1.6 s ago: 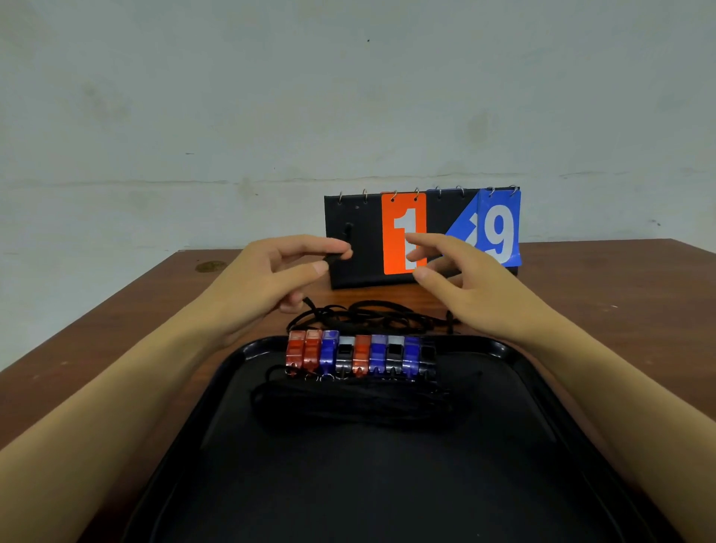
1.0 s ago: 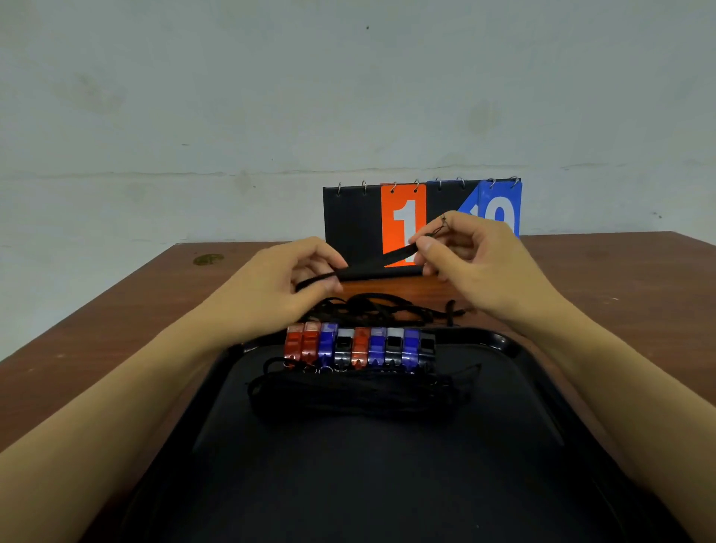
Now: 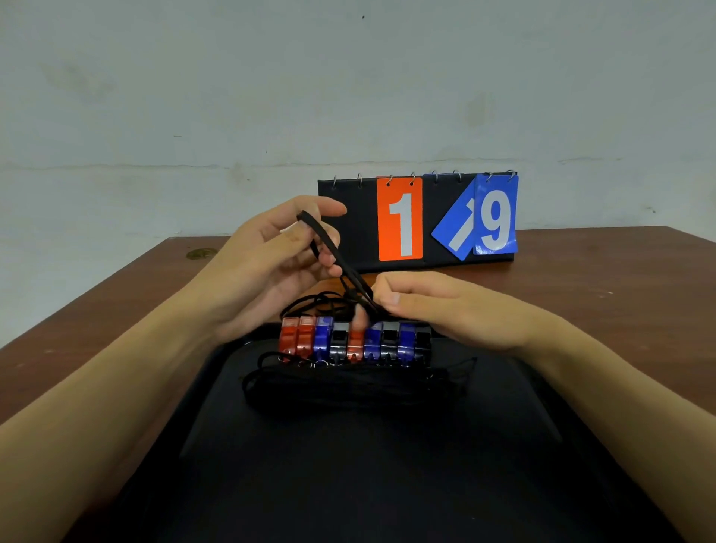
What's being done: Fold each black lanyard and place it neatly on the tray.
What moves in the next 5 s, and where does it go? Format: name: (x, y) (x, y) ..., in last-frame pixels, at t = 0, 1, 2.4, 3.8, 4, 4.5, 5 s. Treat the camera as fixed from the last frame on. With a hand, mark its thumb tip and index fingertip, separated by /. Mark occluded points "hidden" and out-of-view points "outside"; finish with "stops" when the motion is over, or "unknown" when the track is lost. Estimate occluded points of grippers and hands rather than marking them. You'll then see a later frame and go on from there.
black lanyard: (341, 262) (364, 262) (361, 361) hidden hidden hidden hidden
black lanyard: hidden (382, 299) (382, 299) (393, 296) (398, 291) (401, 261) (364, 238)
left hand: (319, 226)/(345, 217) (297, 250)/(306, 253) (279, 366)/(274, 364) (341, 287)/(336, 311) (340, 278)/(343, 298) (393, 277)/(393, 264) (317, 234)/(315, 242)
right hand: (378, 295)/(389, 323) (423, 254)/(437, 263) (441, 340)/(446, 345) (457, 294)/(452, 289) (451, 267)/(443, 259) (428, 249)/(418, 246) (436, 236)/(423, 239)

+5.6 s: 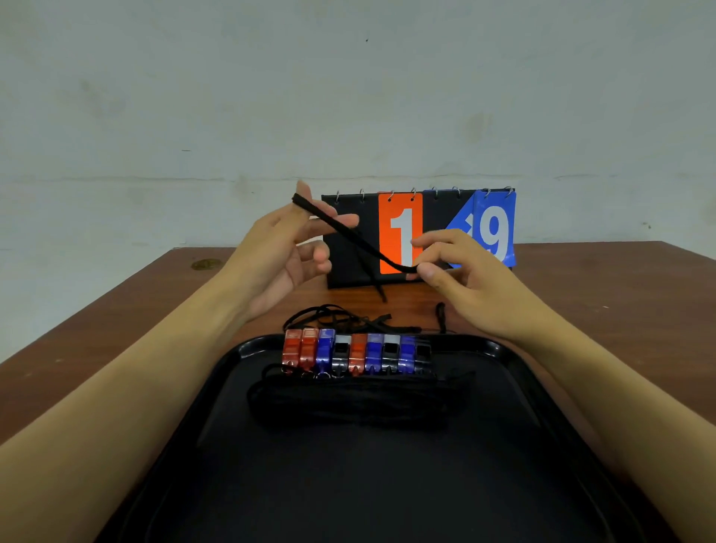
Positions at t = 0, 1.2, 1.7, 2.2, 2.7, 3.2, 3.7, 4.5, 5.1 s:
black lanyard: (356, 240) (367, 232) (369, 245) (367, 280) (353, 353) (355, 384) hidden hidden hidden
black lanyard: hidden (342, 318) (342, 318) (342, 318) (342, 318) (342, 318) (342, 318) (392, 289) (386, 268)
left hand: (309, 184)/(336, 215) (311, 190)/(347, 219) (314, 212)/(322, 230) (311, 268)/(293, 302) (288, 358)/(253, 377) (292, 377)/(252, 393) (313, 307)/(271, 335) (377, 267)/(381, 270) (362, 248)/(371, 282)
right hand: (420, 267)/(414, 278) (430, 245)/(414, 247) (433, 250)/(431, 259) (434, 273)/(440, 283) (418, 337)/(422, 337) (419, 376)/(425, 373) (458, 313)/(431, 292) (408, 266)/(410, 264) (394, 281)/(393, 279)

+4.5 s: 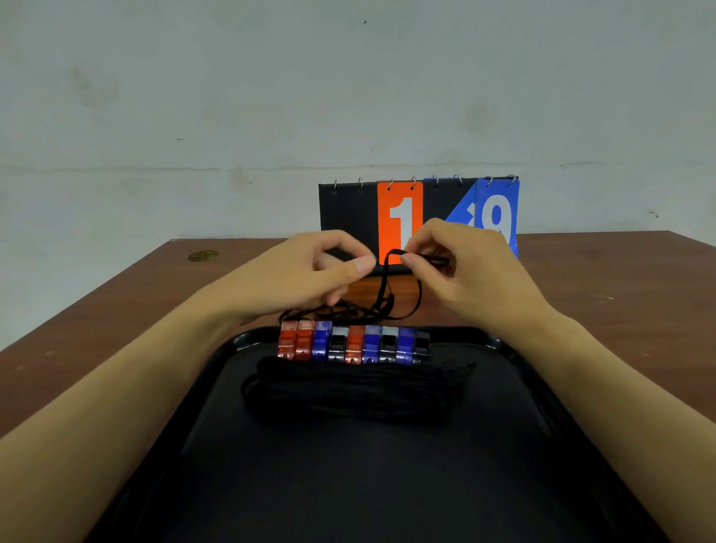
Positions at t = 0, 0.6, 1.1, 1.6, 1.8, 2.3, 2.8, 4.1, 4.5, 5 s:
black lanyard: (387, 280) (380, 258) (351, 237) (343, 236) (354, 232) (352, 236) (356, 254) (371, 310) (376, 306) (388, 304)
left hand: (373, 257)/(377, 261) (358, 238)/(366, 273) (296, 170)/(379, 225) (274, 159)/(377, 218) (269, 161)/(338, 206) (263, 199)/(276, 206) (263, 219)/(270, 219) (318, 227)/(331, 232) (373, 274)/(368, 245) (377, 284)/(383, 250)
right hand: (405, 257)/(407, 254) (390, 272)/(389, 270) (382, 281)/(383, 298) (382, 280)/(377, 297) (407, 250)/(399, 266) (436, 244)/(420, 245) (449, 256)/(448, 268) (440, 236)/(438, 251) (390, 283)/(372, 249) (398, 269)/(389, 269)

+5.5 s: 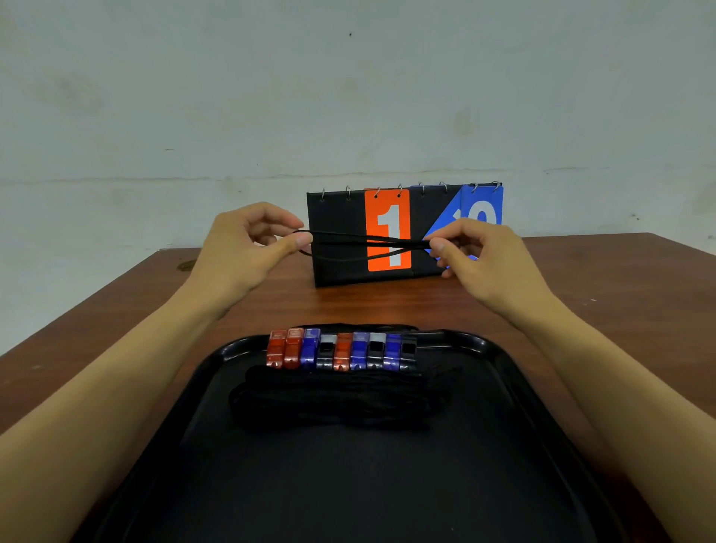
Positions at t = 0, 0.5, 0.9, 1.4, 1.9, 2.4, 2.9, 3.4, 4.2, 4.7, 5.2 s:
black lanyard: (367, 243) (368, 276) (353, 327) (353, 366) (350, 399) hidden hidden hidden hidden hidden hidden
black lanyard: (358, 327) (358, 327) (358, 327) (358, 327) (358, 327) (358, 327) (358, 327) (361, 303) (351, 279) (349, 271) (368, 272)
left hand: (309, 235)/(302, 228) (314, 268)/(315, 273) (301, 318)/(295, 326) (285, 368)/(272, 369) (321, 341)/(287, 362) (331, 278)/(327, 316) (330, 279)/(321, 334) (329, 272)/(339, 318) (307, 277)/(306, 292) (279, 277)/(291, 274) (361, 306)/(365, 266)
right hand: (437, 240)/(429, 244) (432, 260)/(433, 272) (423, 312)/(420, 320) (425, 346)/(427, 349) (412, 303)/(418, 327) (398, 302)/(385, 318) (398, 292)/(397, 332) (402, 277)/(388, 303) (418, 277)/(402, 272) (438, 256)/(421, 252) (406, 251)/(393, 241)

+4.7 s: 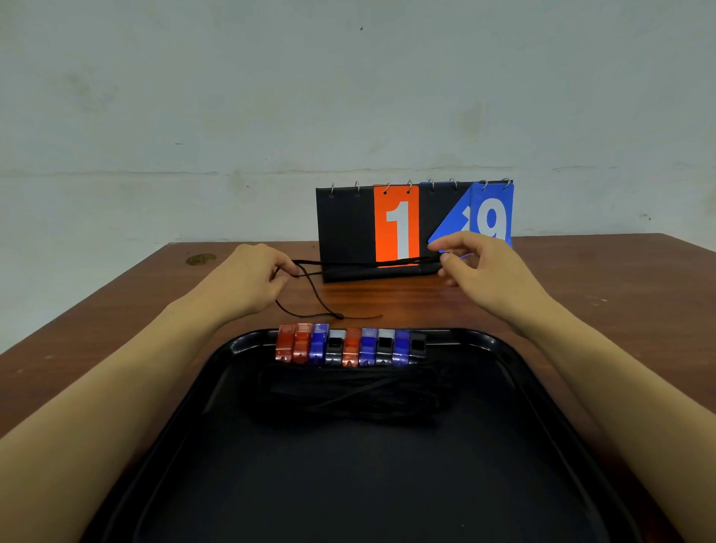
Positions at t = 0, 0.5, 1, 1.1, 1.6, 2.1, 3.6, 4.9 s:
black lanyard: (358, 266) (378, 267) (367, 268) (361, 257) (343, 261) (340, 271) (350, 316) (366, 268)
left hand: (287, 272)/(299, 269) (370, 302)/(375, 261) (354, 233)/(374, 242) (336, 223)/(358, 232) (274, 221)/(282, 231) (256, 232)/(274, 234) (341, 243)/(349, 270) (311, 275)/(317, 260)
right hand: (448, 253)/(431, 248) (416, 247)/(404, 237) (384, 282)/(362, 257) (386, 277)/(361, 281) (432, 244)/(442, 281) (427, 269)/(418, 257) (413, 264)/(397, 245) (426, 250)/(430, 272)

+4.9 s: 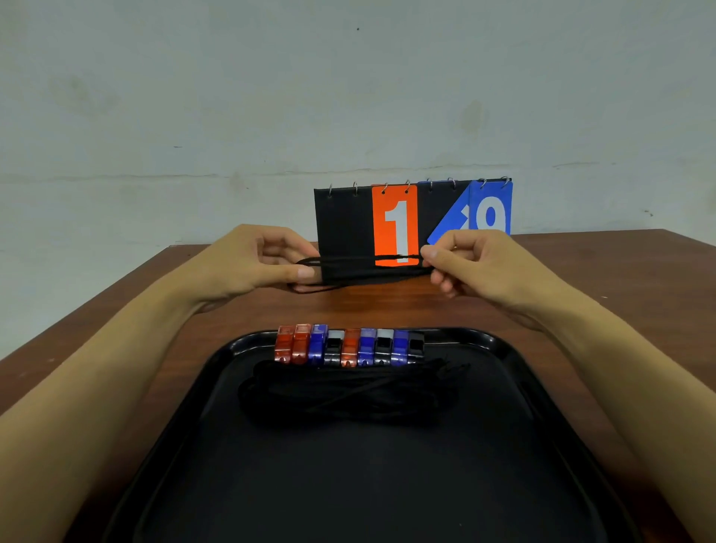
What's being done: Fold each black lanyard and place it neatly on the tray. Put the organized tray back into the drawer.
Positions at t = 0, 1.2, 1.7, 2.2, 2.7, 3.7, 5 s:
black lanyard: (364, 269) (352, 389) hidden hidden hidden hidden hidden
black plastic tray: (364, 442) (364, 442) (364, 442) (364, 442) (372, 460) outside outside
left hand: (309, 276)/(315, 261) (276, 335)/(246, 351) (309, 289)/(294, 325) (323, 295)/(287, 332) (225, 354)/(227, 365) outside/(116, 510) outside
right hand: (423, 249)/(427, 272) (418, 282)/(425, 324) (417, 320)/(408, 329) (415, 329)/(410, 338) (485, 348)/(505, 355) outside/(636, 528) outside

